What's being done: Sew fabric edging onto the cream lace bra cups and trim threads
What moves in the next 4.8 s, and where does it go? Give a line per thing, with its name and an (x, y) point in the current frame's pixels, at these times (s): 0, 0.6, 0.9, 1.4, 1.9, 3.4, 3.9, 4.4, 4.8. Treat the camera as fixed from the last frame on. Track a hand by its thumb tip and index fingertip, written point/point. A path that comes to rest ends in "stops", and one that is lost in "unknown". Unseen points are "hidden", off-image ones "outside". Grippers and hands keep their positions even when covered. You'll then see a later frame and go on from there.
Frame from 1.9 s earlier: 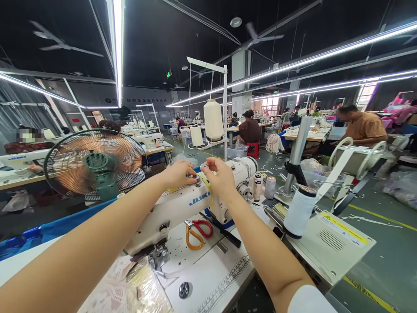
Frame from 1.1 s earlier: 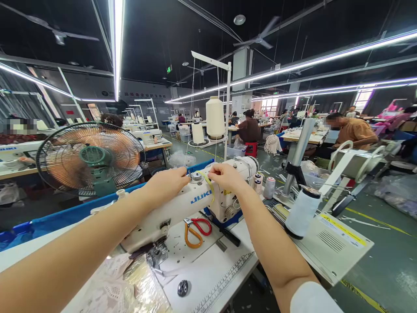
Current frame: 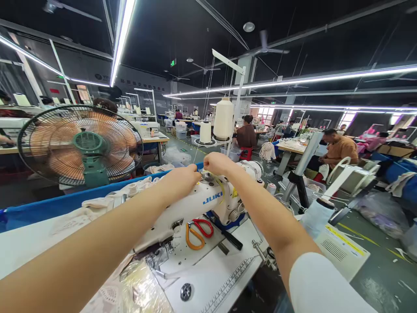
red and orange handled scissors: (197, 230) (197, 230) (197, 230) (197, 230) (197, 230) (197, 230) (204, 232) (217, 214) (227, 236)
left hand: (192, 180)/(192, 185) (191, 180)/(191, 187) (190, 181)/(191, 187) (190, 182)/(191, 188) (190, 182)/(191, 188) (194, 179)/(192, 183) (195, 173)/(192, 177) stops
right hand: (210, 170)/(209, 172) (214, 170)/(211, 174) (215, 173)/(212, 176) (209, 174)/(207, 177) (213, 169)/(211, 172) (222, 211)/(214, 211) (208, 244)/(214, 241) (236, 192)/(212, 224) (250, 220)/(222, 257)

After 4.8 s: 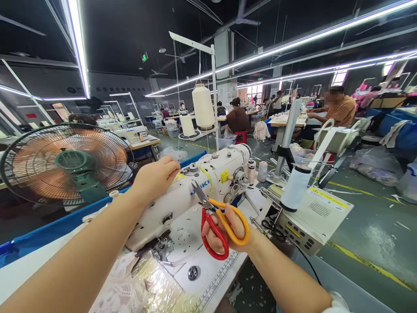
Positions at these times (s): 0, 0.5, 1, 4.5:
red and orange handled scissors: (218, 219) (219, 220) (197, 224) (203, 240)
round metal bobbin case: (194, 273) (194, 273) (194, 273) outside
left hand: (175, 169)/(176, 172) (173, 164)/(174, 168) outside outside
right hand: (226, 201)/(207, 239) (212, 220)/(211, 235) (197, 228)/(200, 225) outside

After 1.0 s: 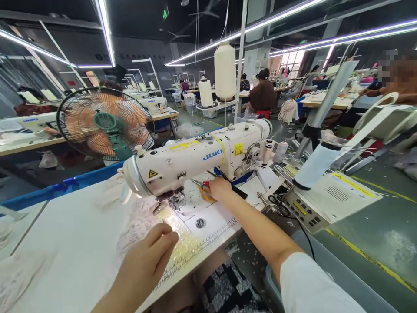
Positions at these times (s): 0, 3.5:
red and orange handled scissors: (205, 189) (208, 200)
round metal bobbin case: (200, 223) outside
left hand: (169, 241)/(177, 244) (201, 312)/(201, 309)
right hand: (204, 191)/(207, 189) (213, 312)/outside

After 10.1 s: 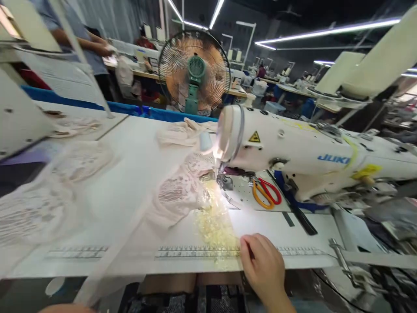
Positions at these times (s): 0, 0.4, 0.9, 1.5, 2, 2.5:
cream lace bra: (177, 193) (183, 194) (187, 193) stops

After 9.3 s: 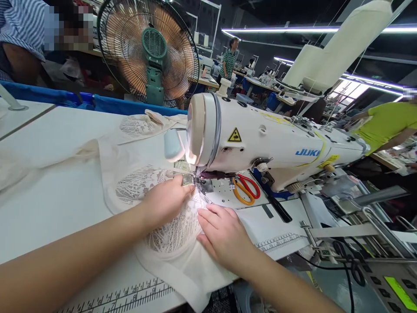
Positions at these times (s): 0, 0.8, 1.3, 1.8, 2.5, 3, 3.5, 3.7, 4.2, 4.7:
cream lace bra: (160, 217) (161, 214) (160, 206) (173, 192) (177, 187) (177, 183) (179, 177) (175, 173) (168, 171) (168, 166)
left hand: (183, 193)/(189, 189) (193, 208)/(193, 193) (188, 223)/(194, 207) (172, 217)/(181, 190) (171, 201)/(174, 175) (172, 185)/(171, 176) unknown
right hand: (196, 234)/(195, 218) (199, 229)/(198, 216) (202, 232)/(200, 222) (198, 222)/(198, 210) (197, 218)/(197, 205) (198, 223)/(198, 212) (203, 221)/(201, 214) (216, 233)/(211, 231) (222, 251)/(211, 247) (210, 237)/(204, 232)

